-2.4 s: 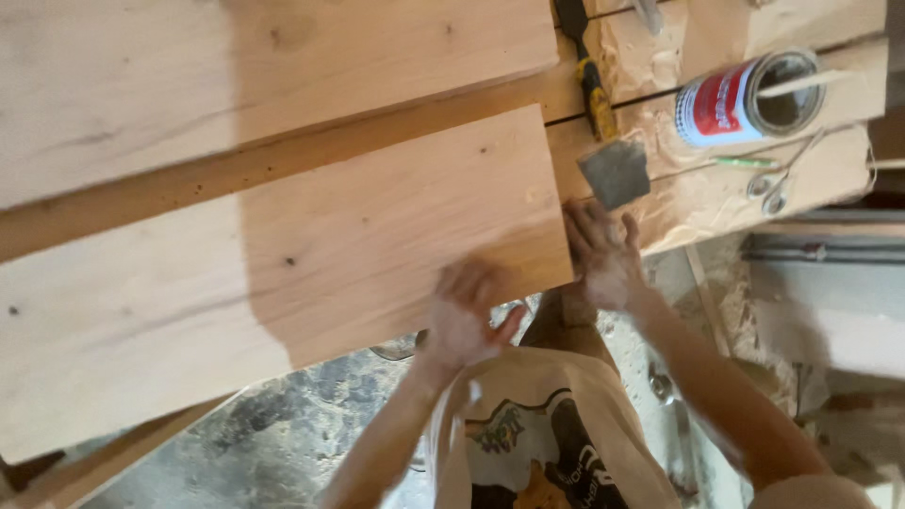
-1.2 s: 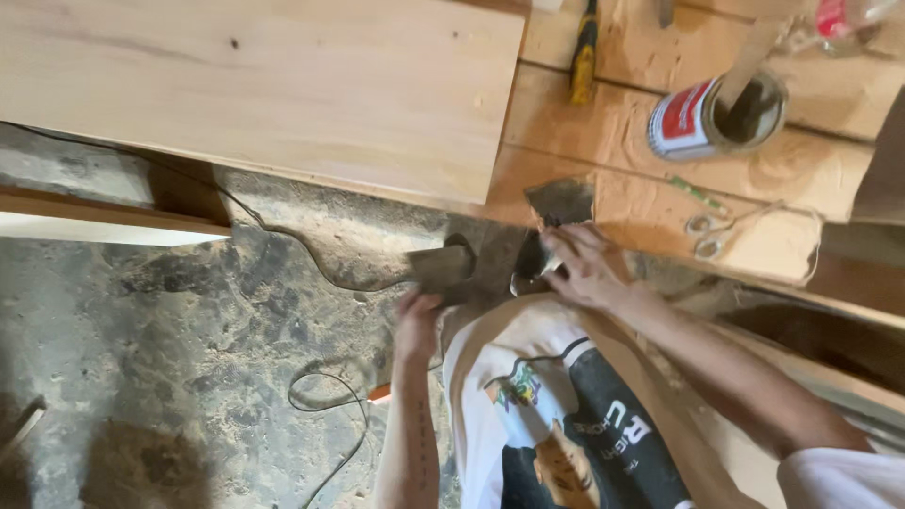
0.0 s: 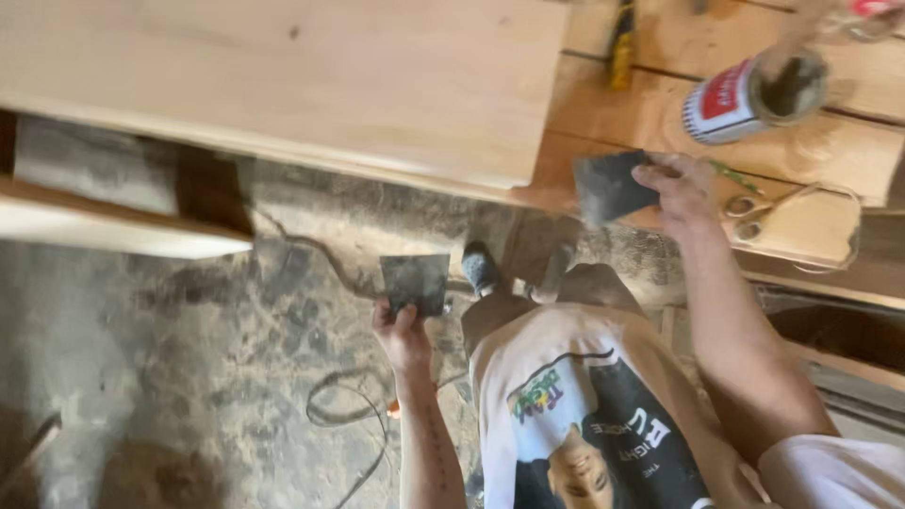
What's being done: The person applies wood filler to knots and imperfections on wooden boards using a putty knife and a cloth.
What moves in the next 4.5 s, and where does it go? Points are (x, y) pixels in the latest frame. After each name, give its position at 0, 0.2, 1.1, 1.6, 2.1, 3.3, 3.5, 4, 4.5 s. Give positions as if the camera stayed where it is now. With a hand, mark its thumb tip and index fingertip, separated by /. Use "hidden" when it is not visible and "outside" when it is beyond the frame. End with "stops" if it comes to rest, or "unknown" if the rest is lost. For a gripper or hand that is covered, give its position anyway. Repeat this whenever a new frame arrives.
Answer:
large square metal scraper: (414, 284) (423, 279) (627, 64) (653, 64) (731, 59) (705, 101) (686, 112) (694, 101) (747, 50)
small dark metal scraper: (615, 185) (590, 174) (560, 146) stops
long wooden stir stick: (789, 45) (789, 45) (839, 92) outside (888, 109) outside (891, 108) (845, 130) outside
left hand: (407, 302)/(398, 294) (407, 299)/(401, 283) (628, 96)/(620, 94) (658, 87)/(654, 107) (728, 89)/(718, 118) (717, 132)/(723, 157) (696, 144)/(694, 173) (698, 131)/(703, 154) (751, 80)/(761, 81)
right hand: (643, 172)/(651, 159) (615, 165)/(632, 157) (782, 105)/(778, 102) (856, 104)/(864, 89) (825, 112)/(822, 101) (848, 112)/(845, 112) (828, 124)/(824, 123) (792, 143)/(787, 144) outside

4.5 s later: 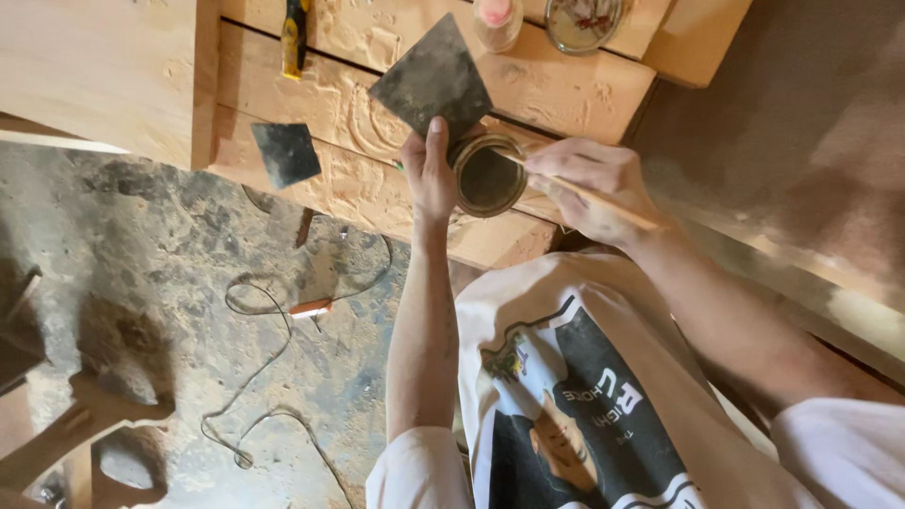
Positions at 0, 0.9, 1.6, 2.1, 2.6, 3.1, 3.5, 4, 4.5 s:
large square metal scraper: (433, 83) (430, 101) (429, 101) (438, 107) (430, 99) (343, 141) (412, 217) (413, 253) (418, 294)
long wooden stir stick: (581, 192) (584, 158) (586, 184) (599, 159) (625, 172) (676, 166) (646, 164) (646, 256) (599, 341)
left hand: (436, 119)/(465, 116) (435, 142)/(454, 160) (433, 140)/(459, 134) (441, 142)/(448, 178) (433, 134)/(458, 148) (360, 168)/(381, 159) (413, 253)/(412, 262) (387, 289)/(362, 251) (386, 325)/(371, 283)
right hand: (536, 175)/(534, 164) (530, 167)/(528, 161) (534, 175)/(532, 167) (542, 166)/(537, 163) (599, 165)/(592, 163) (693, 161)/(682, 152) (693, 163)/(696, 156) (692, 262)/(687, 265) (705, 407)/(683, 396)

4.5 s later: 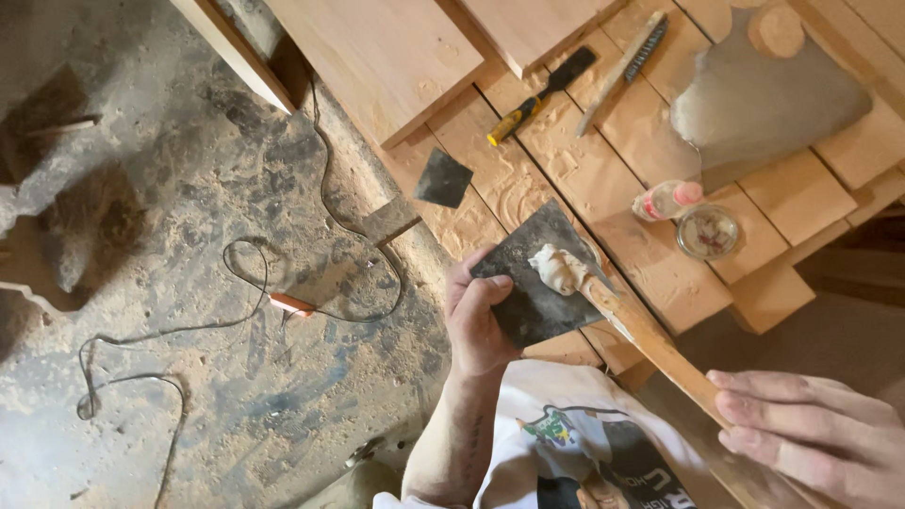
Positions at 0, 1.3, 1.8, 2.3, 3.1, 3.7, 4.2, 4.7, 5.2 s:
large square metal scraper: (542, 276) (497, 269) (484, 210) (540, 187) (536, 194) (518, 191) (545, 224) (526, 253) (504, 252)
long wooden stir stick: (679, 370) (643, 345) (712, 297) (631, 252) (650, 234) (720, 251) (731, 277) (714, 355) (724, 327)
left hand: (499, 282)/(511, 247) (452, 288)/(462, 262) (467, 224)/(477, 213) (519, 199)/(527, 193) (517, 206)/(523, 195) (499, 202)/(505, 191) (500, 224)/(520, 204) (476, 253)/(501, 233) (458, 254)/(466, 234)
right hand: (732, 450)/(741, 421) (702, 398)/(704, 383) (671, 273)/(673, 268) (601, 242)/(601, 238) (617, 233)/(613, 234) (707, 252)/(709, 248) (786, 311)/(774, 286) (718, 375)/(730, 356) (777, 407)/(803, 386)

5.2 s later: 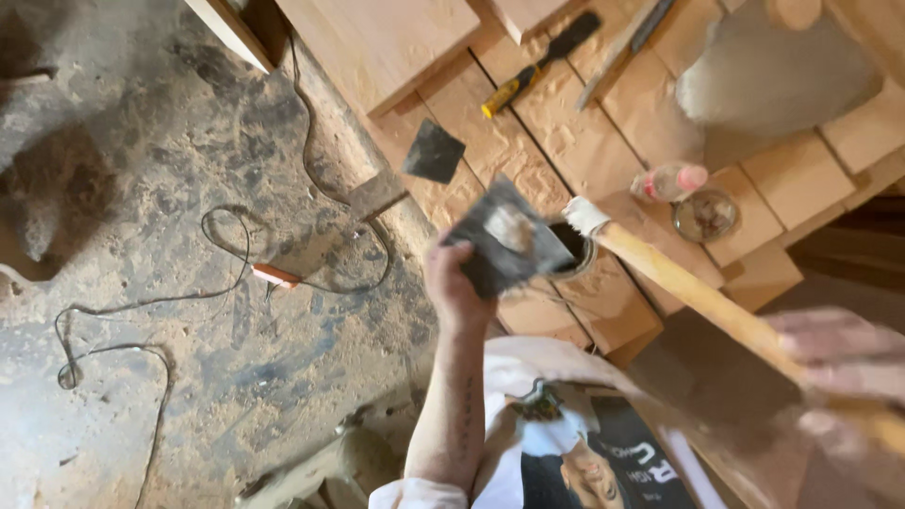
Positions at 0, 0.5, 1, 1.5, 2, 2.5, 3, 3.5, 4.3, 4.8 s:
large square metal scraper: (506, 239) (404, 254) (404, 177) (376, 96) (391, 79) (353, 112) (334, 154) (339, 181) (414, 162) (411, 199)
small dark metal scraper: (433, 151) (433, 151) (433, 151) (433, 151) (459, 134) (450, 147) (455, 143) (454, 182) (689, 384) (752, 260)
long wooden stir stick: (735, 320) (649, 272) (635, 224) stops
left hand: (460, 241)/(467, 220) (374, 266)/(383, 232) (381, 187)/(394, 159) (372, 122)/(380, 91) (376, 101)/(390, 67) (340, 132)/(351, 101) (328, 182)/(331, 148) (338, 205)/(336, 171) (409, 194)/(414, 158) (414, 230)/(412, 187)
right hand: (786, 400)/(813, 381) (628, 269)/(639, 248) (668, 232)/(688, 218) (612, 276)/(619, 281) (455, 146)/(485, 105) (451, 160)/(483, 116) (443, 185)/(449, 134) (458, 158)/(462, 151) (747, 356)/(738, 344) (756, 270)/(789, 255)

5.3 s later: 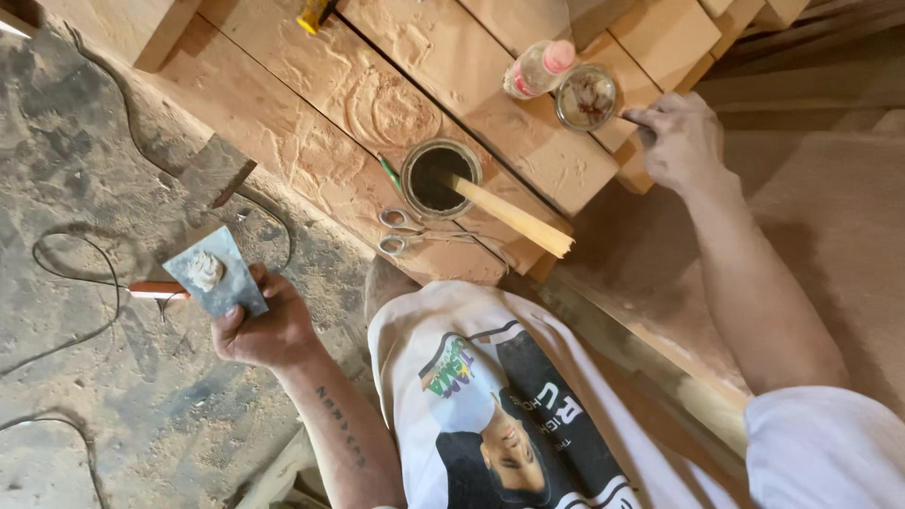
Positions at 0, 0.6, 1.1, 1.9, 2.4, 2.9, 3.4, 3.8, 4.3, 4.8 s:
large square metal scraper: (216, 274) (221, 273) (221, 270) (228, 268) (231, 261) stops
small dark metal scraper: (639, 122) (601, 105) (602, 106) (622, 135) (611, 142) (595, 149) (605, 152) (596, 131) (592, 114) (588, 112)
left hand: (232, 309)/(210, 265) (235, 305)/(218, 257) (236, 304)/(219, 258) (244, 302)/(225, 256) (245, 296)/(228, 248) stops
right hand: (643, 130)/(632, 122) (626, 124)/(602, 104) (630, 107)/(612, 101) (624, 132)/(630, 106) (611, 136)/(623, 122) (598, 139)/(601, 132) (604, 142)/(616, 131) (605, 135)/(603, 122) (624, 131)/(593, 120) (623, 131)/(592, 126)

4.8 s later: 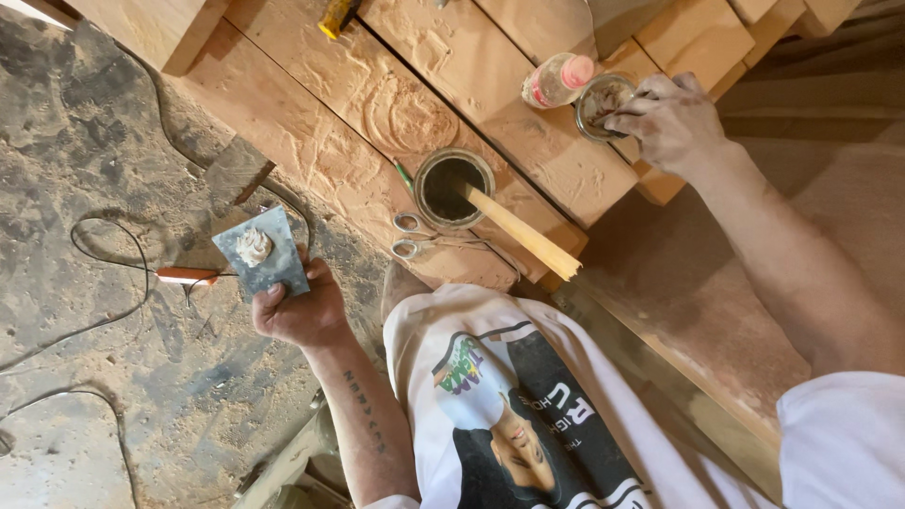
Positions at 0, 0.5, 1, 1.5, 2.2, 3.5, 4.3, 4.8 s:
large square metal scraper: (262, 253) (262, 254) (264, 249) (270, 247) (273, 237) (412, 284) (429, 287) (428, 281)
small dark metal scraper: (611, 116) (618, 115) (623, 134) (640, 127) (669, 129) (499, 303) (497, 328) (492, 324)
round metal can lid with reddish paste: (607, 107) (606, 109) (618, 134) (615, 134) (621, 126) (621, 126) (611, 117) (610, 115)
left hand: (275, 288)/(260, 242) (273, 288)/(258, 240) (275, 286)/(262, 239) (279, 283)/(266, 235) (282, 274)/(270, 227) (426, 325)/(438, 302) (410, 325)/(426, 302) (409, 316)/(425, 292)
right hand: (645, 135)/(613, 130) (639, 122)/(610, 126) (647, 132)/(634, 133) (652, 129)/(640, 119) (672, 126)/(684, 114) (618, 271)/(628, 238) (593, 144)/(601, 142) (618, 129)/(618, 127)

